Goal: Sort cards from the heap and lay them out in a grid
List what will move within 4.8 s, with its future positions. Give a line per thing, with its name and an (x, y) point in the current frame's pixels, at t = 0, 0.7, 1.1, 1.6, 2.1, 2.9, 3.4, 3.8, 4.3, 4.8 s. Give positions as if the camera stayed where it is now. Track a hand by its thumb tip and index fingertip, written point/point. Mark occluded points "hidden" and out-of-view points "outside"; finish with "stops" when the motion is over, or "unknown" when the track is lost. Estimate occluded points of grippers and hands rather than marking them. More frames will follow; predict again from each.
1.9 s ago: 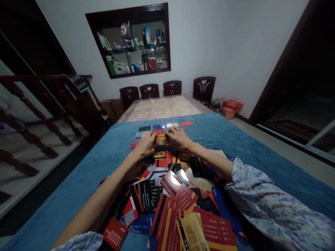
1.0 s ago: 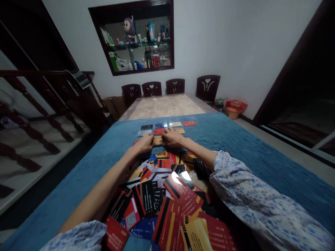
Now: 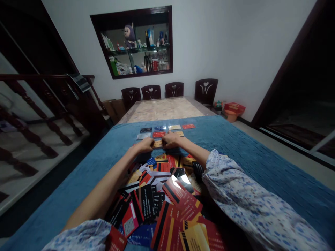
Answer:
cream card: hidden hidden (214, 157) (214, 157) (218, 157) (219, 154) (218, 149) (217, 147) (215, 145) (214, 145)
left hand: (150, 149)/(153, 148) (155, 146)/(158, 143) (167, 149)/(170, 146) (187, 156)/(190, 154) (208, 161)/(208, 161) (207, 157)/(211, 160) (203, 153)/(208, 154) (204, 152)/(212, 143) (204, 148)/(209, 142) (203, 149)/(207, 143)
right hand: (165, 148)/(164, 145) (174, 143)/(172, 138) (194, 142)/(192, 142) (213, 151)/(210, 150) (224, 158)/(219, 154) (226, 155)/(220, 155) (225, 150)/(218, 145) (225, 149)/(217, 142) (225, 151)/(217, 141) (223, 150)/(217, 139)

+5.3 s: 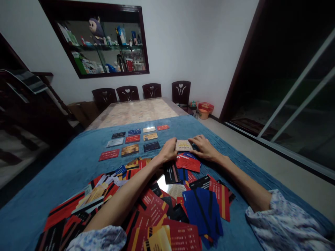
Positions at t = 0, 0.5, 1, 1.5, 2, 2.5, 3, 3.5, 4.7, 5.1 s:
cream card: (184, 145) (178, 145) (166, 140) (156, 134) (151, 130) stops
left hand: (176, 151)/(178, 145) (172, 152)/(172, 146) (161, 147)/(160, 142) (151, 142)/(151, 137) (147, 137)/(146, 134) (144, 135)/(145, 133) (144, 135)/(144, 134) (144, 135)/(144, 135) (148, 133)/(149, 132) (153, 138)/(156, 135)
right hand: (190, 150)/(187, 141) (185, 149)/(182, 141) (173, 144)/(170, 138) (163, 138)/(162, 134) (158, 133)/(158, 131) (156, 132)/(155, 130) (155, 132)/(155, 131) (156, 131)/(155, 132) (161, 129)/(159, 130) (166, 134)/(165, 136)

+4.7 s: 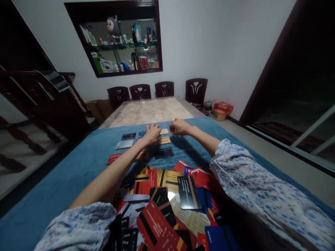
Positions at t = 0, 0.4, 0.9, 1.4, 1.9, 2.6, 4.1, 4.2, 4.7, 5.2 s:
red card with gold emblem: (205, 179) (205, 179) (205, 179) (205, 179) (207, 179) (206, 178) (203, 165) (203, 165) (204, 163) (204, 160)
left hand: (160, 136)/(161, 135) (165, 142)/(169, 139) (179, 158)/(183, 155) (196, 177)/(199, 177) (198, 185)/(203, 183) (199, 181)/(202, 181) (196, 168)/(201, 166) (195, 167)/(201, 166) (192, 164)/(197, 163) (193, 167)/(199, 166)
right hand: (175, 132)/(172, 133) (180, 139)/(179, 141) (197, 153)/(195, 155) (210, 171)/(209, 171) (211, 182)/(207, 177) (212, 185)/(205, 175) (209, 167)/(204, 166) (209, 167)/(204, 166) (213, 166)/(207, 164) (214, 161)/(209, 160)

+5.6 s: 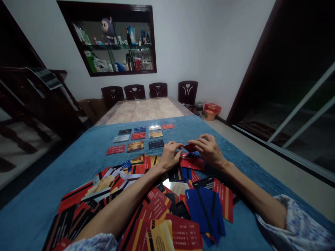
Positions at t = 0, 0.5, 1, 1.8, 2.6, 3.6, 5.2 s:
red card with gold emblem: (190, 148) (185, 150) (183, 151) (187, 150) (188, 144) (185, 140) (172, 130)
left hand: (180, 152)/(184, 147) (180, 152)/(183, 152) (175, 153)/(181, 149) (177, 150)/(182, 147) (174, 149)/(179, 144) (175, 148)/(176, 140) (165, 137)/(165, 136)
right hand: (195, 145)/(188, 143) (187, 149)/(182, 147) (192, 148)/(187, 148) (193, 146)/(188, 146) (192, 148)/(185, 141) (188, 146)/(184, 136) (175, 136)/(173, 132)

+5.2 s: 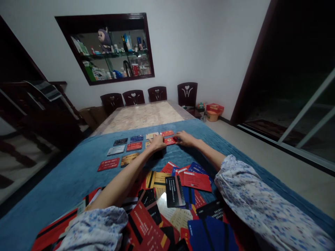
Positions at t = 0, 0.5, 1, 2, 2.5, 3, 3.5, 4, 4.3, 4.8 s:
red card with gold emblem: (197, 181) (197, 181) (197, 181) (197, 181) (197, 181) (197, 181) (197, 181) (201, 179) (200, 172) (198, 167)
left hand: (164, 146)/(164, 145) (165, 146)/(166, 144) (167, 145)/(167, 142) (167, 148)/(170, 147) (171, 157)/(175, 157) (179, 170)/(183, 171) (196, 187)/(190, 179) (195, 185)/(188, 183) (192, 172)/(190, 177) (186, 166)/(190, 171)
right hand: (176, 144)/(173, 140) (176, 144)/(173, 141) (176, 144)/(174, 141) (182, 143)/(180, 143) (194, 155)/(191, 156) (199, 166)/(197, 167) (202, 187)/(198, 175) (205, 191)/(197, 175) (203, 173)/(200, 176) (204, 170)/(199, 170)

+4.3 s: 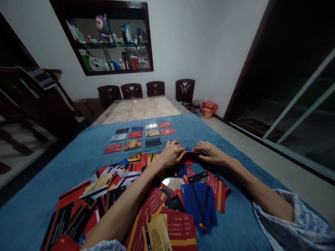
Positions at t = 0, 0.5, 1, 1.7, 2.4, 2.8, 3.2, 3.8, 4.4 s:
red card with gold emblem: (192, 153) (190, 150) (191, 144) (191, 148) (186, 149) (186, 148) (186, 147) (185, 147) (183, 145)
left hand: (186, 153)/(184, 158) (181, 150)/(184, 153) (182, 150)/(185, 153) (181, 147)/(186, 144) (179, 151)/(186, 146) (177, 151)/(183, 145) (175, 152)/(182, 144) (176, 151)/(181, 143) (176, 151)/(178, 144)
right hand: (194, 155)/(192, 157) (195, 152)/(191, 153) (196, 143)/(194, 144) (194, 144)/(189, 143) (192, 146)/(188, 145) (192, 149)/(186, 144) (190, 151)/(186, 142) stops

